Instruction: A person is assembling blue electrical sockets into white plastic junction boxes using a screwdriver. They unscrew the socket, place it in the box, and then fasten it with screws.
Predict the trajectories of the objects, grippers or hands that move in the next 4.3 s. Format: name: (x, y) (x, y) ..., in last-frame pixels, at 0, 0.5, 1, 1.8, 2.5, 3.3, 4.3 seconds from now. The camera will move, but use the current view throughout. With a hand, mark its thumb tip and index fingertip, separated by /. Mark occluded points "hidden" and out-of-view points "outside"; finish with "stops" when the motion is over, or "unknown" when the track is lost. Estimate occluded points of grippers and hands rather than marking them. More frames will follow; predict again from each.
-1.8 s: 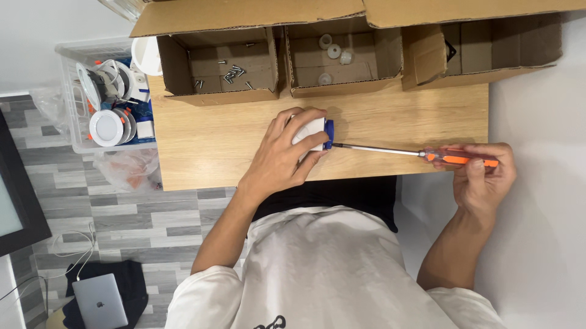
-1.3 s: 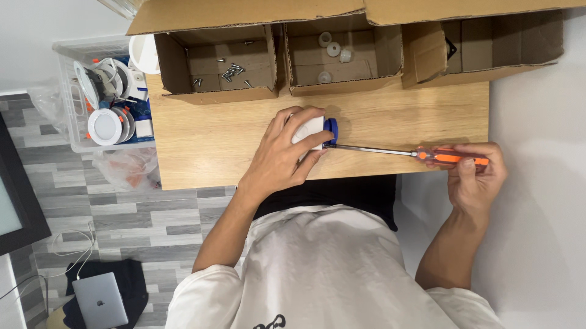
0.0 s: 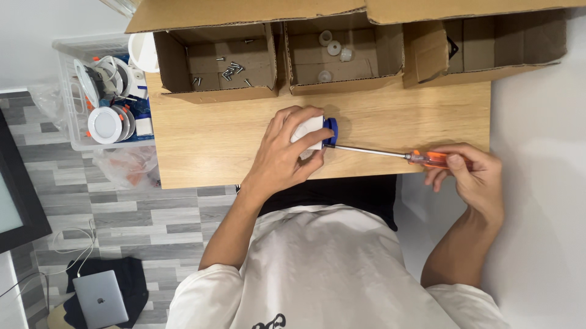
right hand: (452, 160)/(432, 158) (438, 173)/(447, 165) (441, 167)/(442, 156) (446, 160)/(447, 151) (445, 158)/(441, 151) (443, 166)/(444, 154) (441, 168)/(457, 157)

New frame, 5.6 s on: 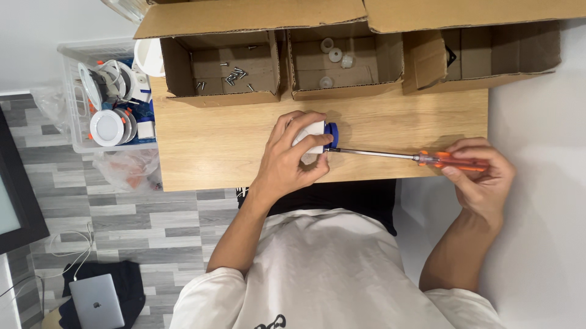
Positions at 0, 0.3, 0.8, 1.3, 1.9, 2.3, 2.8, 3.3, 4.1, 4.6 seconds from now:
orange-handled screwdriver: (417, 157) (415, 155) (416, 154) (418, 158) (420, 161) (419, 161) (428, 162) (431, 157) (423, 157) (413, 157)
small metal screw: (326, 150) (326, 150) (326, 150) (326, 150) (328, 152) (334, 156) (269, 87) hidden hidden hidden
left hand: (324, 153)/(330, 145) (325, 154)/(330, 144) (323, 154)/(330, 145) (328, 152)/(329, 145) (334, 161)/(330, 138) (334, 161)/(337, 159) (268, 84)/(260, 87) (323, 157)/(314, 126) (327, 154)/(322, 138) (326, 154)/(327, 141)
right hand: (447, 172)/(461, 161) (454, 157)/(449, 147) (442, 170)/(461, 158) (450, 172)/(459, 162) (450, 176)/(460, 169) (451, 178)/(460, 170) (460, 179)/(470, 171) (463, 175)/(473, 168) (466, 173)/(468, 164) (456, 169)/(457, 162)

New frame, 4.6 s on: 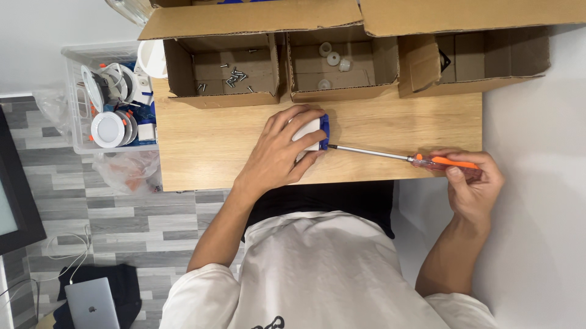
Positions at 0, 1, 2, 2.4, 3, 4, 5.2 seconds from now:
right hand: (453, 171)/(453, 164) (437, 160)/(435, 164) (436, 165)/(434, 157) (432, 174)/(439, 149) (428, 171)/(441, 163) (441, 155)/(432, 159) (432, 169)/(449, 157)

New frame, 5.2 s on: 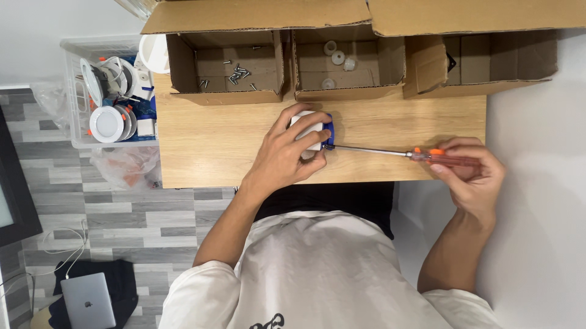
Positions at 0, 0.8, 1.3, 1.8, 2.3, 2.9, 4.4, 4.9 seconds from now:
orange-handled screwdriver: (408, 154) (408, 153) (406, 157) (405, 160) (405, 159) (411, 159) (406, 142) (402, 138)
left hand: (321, 148)/(328, 142) (323, 149)/(327, 142) (322, 149)/(327, 142) (319, 152)/(326, 141) (321, 150)/(326, 141) (326, 147)/(324, 144) (271, 137)/(275, 149) (360, 317)/outside
right hand: (435, 170)/(452, 159) (433, 173)/(454, 152) (433, 175)/(445, 166) (435, 170)/(438, 161) (443, 161)/(436, 160) (432, 177)/(450, 165) (421, 162)/(435, 153) (418, 156)/(432, 147)

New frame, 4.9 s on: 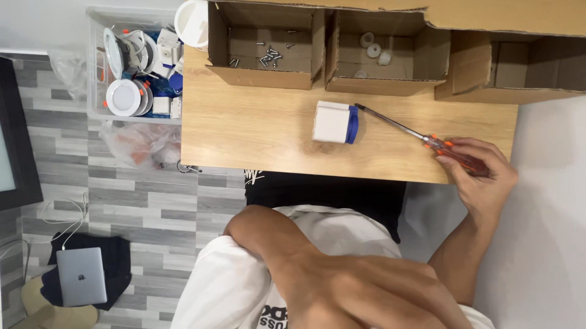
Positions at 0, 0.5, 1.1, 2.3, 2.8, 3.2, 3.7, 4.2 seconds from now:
white plastic junction box: (331, 122) (331, 122) (336, 124) (314, 124) (314, 123) (310, 117) stops
blue and black electrical socket: (353, 124) (353, 124) (358, 129) (366, 144) (368, 140) (365, 136) (377, 144) (364, 136)
black rubber gasket: hidden hidden hidden (363, 146) (365, 142) (365, 139) (377, 147) (362, 140)
left hand: (398, 300)/(345, 313) (358, 295)/(356, 296) (347, 139)/(349, 111) (322, 135)/(328, 113) (321, 133)/(325, 111) (324, 159)/(327, 152) (362, 166)/(363, 144) (347, 119)/(372, 126)
right hand: (441, 159)/(457, 152) (440, 159)/(456, 149) (346, 156)/(357, 110) (353, 164)/(369, 127) (356, 158)/(369, 131) (356, 159)/(375, 133) (362, 171)/(392, 142) (379, 150)/(377, 130)

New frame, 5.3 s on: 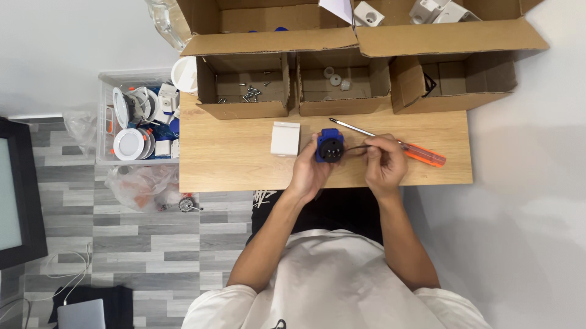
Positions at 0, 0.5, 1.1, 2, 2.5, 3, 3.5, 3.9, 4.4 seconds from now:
orange-handled screwdriver: (394, 143) (394, 143) (394, 143) (394, 143) (394, 143) (394, 142) (399, 158) (389, 197) (382, 209)
blue and black electrical socket: (330, 146) (328, 147) (328, 146) (330, 146) (331, 146) (331, 146) (335, 149) (340, 152) (344, 149)
black rubber gasket: (355, 149) (353, 138) (356, 137) (342, 147) (465, 86) hidden hidden hidden hidden
left hand: (317, 138)/(338, 137) (314, 137)/(338, 136) (315, 139)/(337, 137) (314, 139)/(333, 136) (319, 143)/(338, 137) (327, 157)/(328, 142) (343, 169)/(337, 139) (357, 168)/(347, 136) (359, 164)/(351, 140)
right hand: (375, 148)/(370, 145) (368, 142)/(368, 138) (371, 140)/(367, 143) (357, 149)/(349, 152) (473, 103)/(479, 90) (408, 148)/(416, 135) (400, 166)/(397, 153) (388, 212)/(387, 184) (383, 223)/(379, 196)

